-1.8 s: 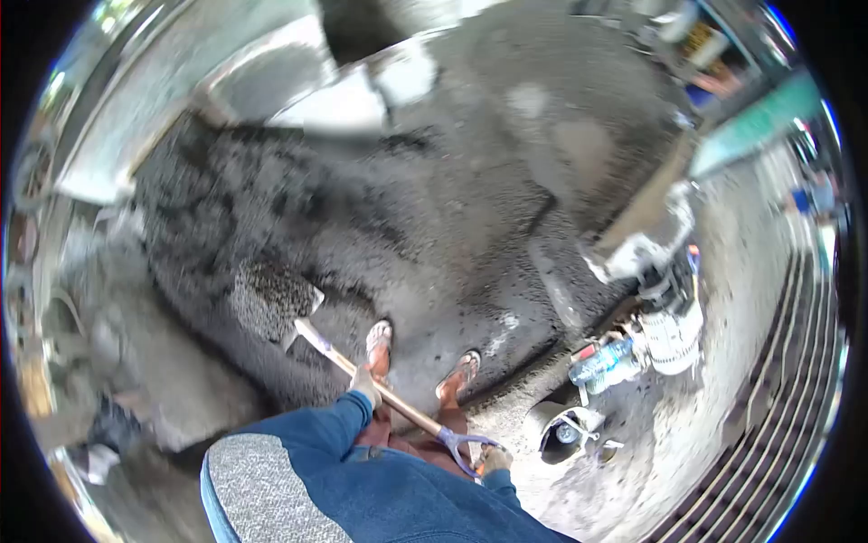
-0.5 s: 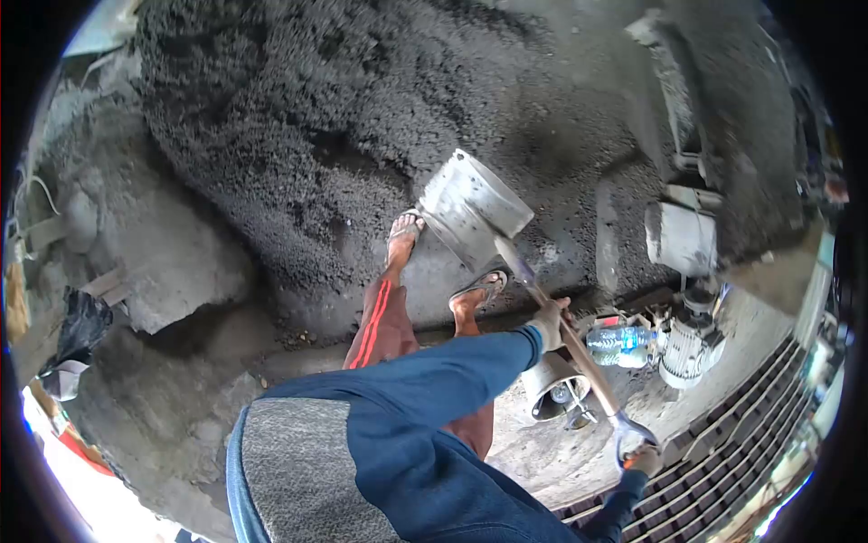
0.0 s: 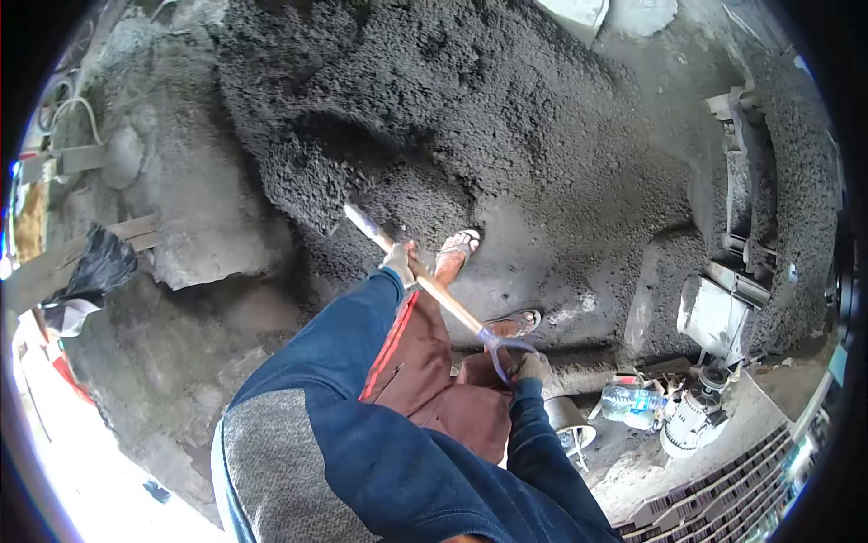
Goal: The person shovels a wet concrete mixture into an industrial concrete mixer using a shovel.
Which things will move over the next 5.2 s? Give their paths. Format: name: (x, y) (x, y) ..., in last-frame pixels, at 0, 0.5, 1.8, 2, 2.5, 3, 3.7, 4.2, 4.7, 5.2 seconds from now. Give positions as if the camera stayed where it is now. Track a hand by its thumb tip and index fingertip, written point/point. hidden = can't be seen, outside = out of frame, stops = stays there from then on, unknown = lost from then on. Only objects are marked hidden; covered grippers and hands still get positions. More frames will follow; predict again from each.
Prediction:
shovel with wooden shaft and purple D-grip: (415, 270) (429, 333) (538, 329) (424, 362) (469, 345) (495, 329) (467, 357) (727, 447) (757, 463) (534, 304)
left hand: (413, 243)/(409, 249) (442, 311)/(440, 317) (568, 254)/(548, 279) (392, 271)/(391, 298) (478, 331)/(476, 340) (503, 317)/(501, 322) (480, 343)/(475, 346) (739, 476)/(729, 468) (772, 453)/(765, 443) (539, 196)/(537, 228)
right hand: (528, 355)/(530, 354) (512, 452)/(516, 452) (542, 467)/(553, 464) (560, 444)/(568, 437) (544, 445)/(547, 443) (541, 430)/(539, 429) (507, 455)/(512, 454) (584, 518)/(584, 517) (573, 523)/(583, 528) (560, 465)/(572, 463)

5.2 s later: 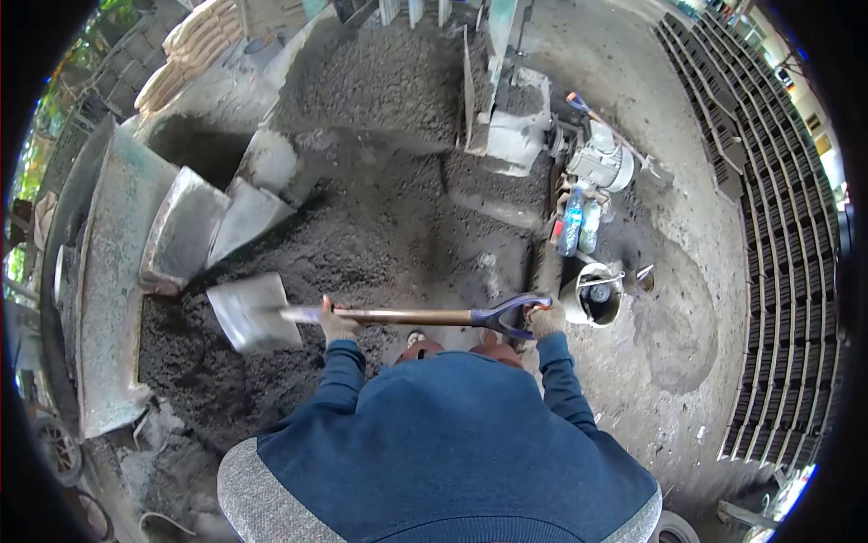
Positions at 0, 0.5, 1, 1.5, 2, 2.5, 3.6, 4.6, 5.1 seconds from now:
shovel with wooden shaft and purple D-grip: (366, 316) (399, 386) (418, 345) (516, 336) (429, 256) (462, 350) (425, 311) (535, 205) (495, 174)
left hand: (322, 299)/(336, 304) (364, 410)/(376, 412) (372, 341)/(382, 347) (527, 322)/(525, 328) (435, 250)/(436, 253) (443, 338)/(446, 342) (414, 300)/(412, 305) (360, 355)/(366, 359) (292, 263)/(295, 262)
right hand: (532, 309)/(532, 298) (457, 294)/(446, 264) (550, 300)/(546, 293) (619, 383)/(613, 388) (496, 273)/(499, 269) (581, 357)/(583, 355) (545, 291)/(549, 287) (545, 224)/(554, 216) (519, 155)/(531, 156)

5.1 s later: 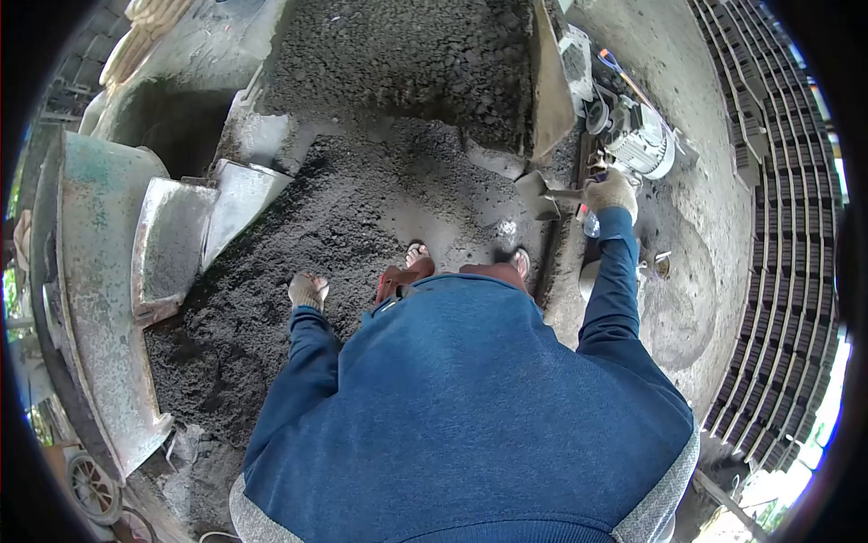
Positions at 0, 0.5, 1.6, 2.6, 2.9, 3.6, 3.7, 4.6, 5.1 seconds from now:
shovel with wooden shaft and purple D-grip: (562, 195) (565, 191) (590, 327) (426, 371) (409, 351) (465, 318) (467, 304) (461, 86) (487, 273)
left hand: (306, 275)/(310, 275) (358, 239)/(357, 240) (475, 213)/(472, 223) (383, 299)/(389, 310) (405, 338)/(408, 350) (474, 267)/(467, 273) (482, 268)/(472, 275) (472, 33)/(463, 42) (513, 282)/(502, 288)
right hand: (595, 181)/(605, 180) (602, 179)/(613, 178) (583, 361)/(590, 355) (522, 422)/(527, 414) (520, 420)/(522, 419) (517, 466)/(511, 458) (521, 468)/(515, 463) (524, 316)/(516, 317) (502, 443)/(502, 439)

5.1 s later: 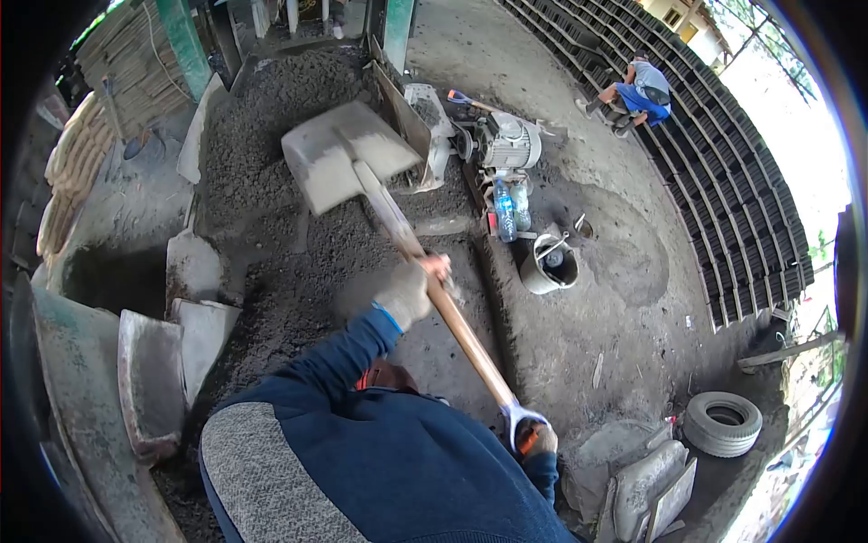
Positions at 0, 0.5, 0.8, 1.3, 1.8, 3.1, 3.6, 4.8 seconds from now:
shovel with wooden shaft and purple D-grip: (427, 278) (450, 316) (439, 307) (364, 180) (455, 182) (389, 158) (428, 374) (514, 433)
left hand: (443, 257)/(437, 266) (464, 292)/(459, 299) (458, 292)/(454, 302) (369, 152)/(364, 154) (400, 128)/(423, 144) (357, 120)/(362, 135) (360, 397)/(373, 399) (496, 446)/(503, 433)
right hand: (534, 426)/(531, 424) (562, 466)/(556, 466) (551, 471)/(546, 468) (455, 329)/(452, 331) (677, 319)/(681, 309) (558, 239)/(557, 237) (522, 288)/(520, 284) (459, 422)/(466, 423)

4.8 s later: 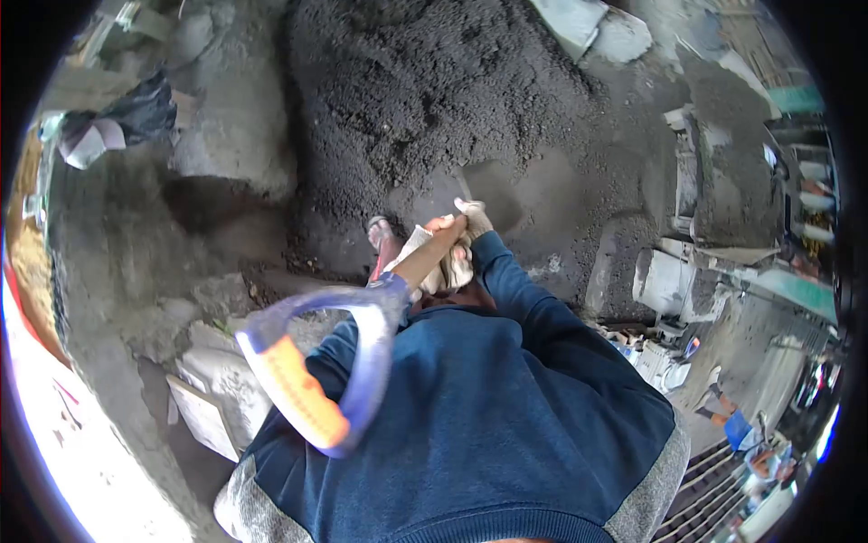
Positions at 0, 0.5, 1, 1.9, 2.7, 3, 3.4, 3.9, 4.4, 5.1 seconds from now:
shovel with wooden shaft and purple D-grip: (431, 252) (425, 204) (330, 302) (424, 174) (507, 64) (364, 219) (321, 281) (397, 202) (588, 68) (394, 241)
left hand: (444, 217)/(459, 231) (276, 286)/(288, 290) (292, 442)/(306, 438) (296, 250)/(309, 261) (340, 143)/(354, 158) (301, 338)/(313, 340) (270, 371)/(277, 369) (304, 285)/(313, 294) (411, 113)/(413, 111) (331, 353)/(344, 352)
right hand: (463, 199)/(455, 208) (500, 143)/(501, 145) (316, 290)/(318, 291) (436, 151)/(438, 152) (566, 30)/(565, 33) (364, 205)/(363, 209) (317, 273)/(316, 278) (399, 187)/(402, 187) (638, 62)/(631, 66) (393, 228)/(394, 230)

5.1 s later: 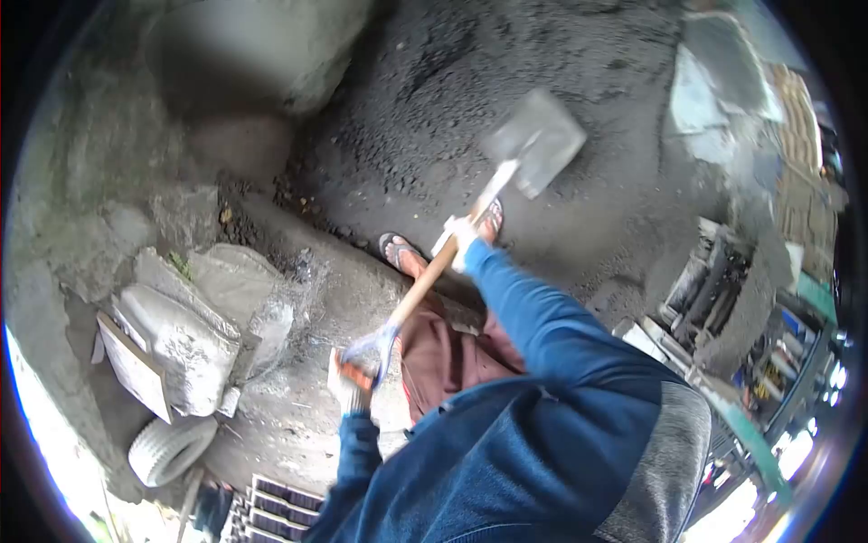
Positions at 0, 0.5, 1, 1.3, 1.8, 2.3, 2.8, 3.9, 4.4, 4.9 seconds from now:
shovel with wooden shaft and purple D-grip: (454, 247) (390, 258) (476, 251) (656, 235) (775, 353) (629, 244) (371, 309) (801, 253) (758, 326) (645, 267)
left hand: (335, 358)/(351, 358) (329, 360)/(343, 366) (365, 349)/(378, 360) (464, 246)/(466, 260) (738, 386)/(755, 360) (442, 260)/(442, 286) (294, 406)/(304, 411) (786, 197)/(759, 196) (685, 321)/(690, 306) (487, 275)/(498, 236)
right hand: (450, 225)/(450, 227) (387, 237)/(384, 243) (473, 226)/(473, 228) (661, 211)/(659, 216) (781, 332)/(777, 335) (640, 217)/(635, 220) (365, 294)/(363, 300) (802, 230)/(798, 231) (764, 310)/(760, 314) (679, 245)/(672, 250)

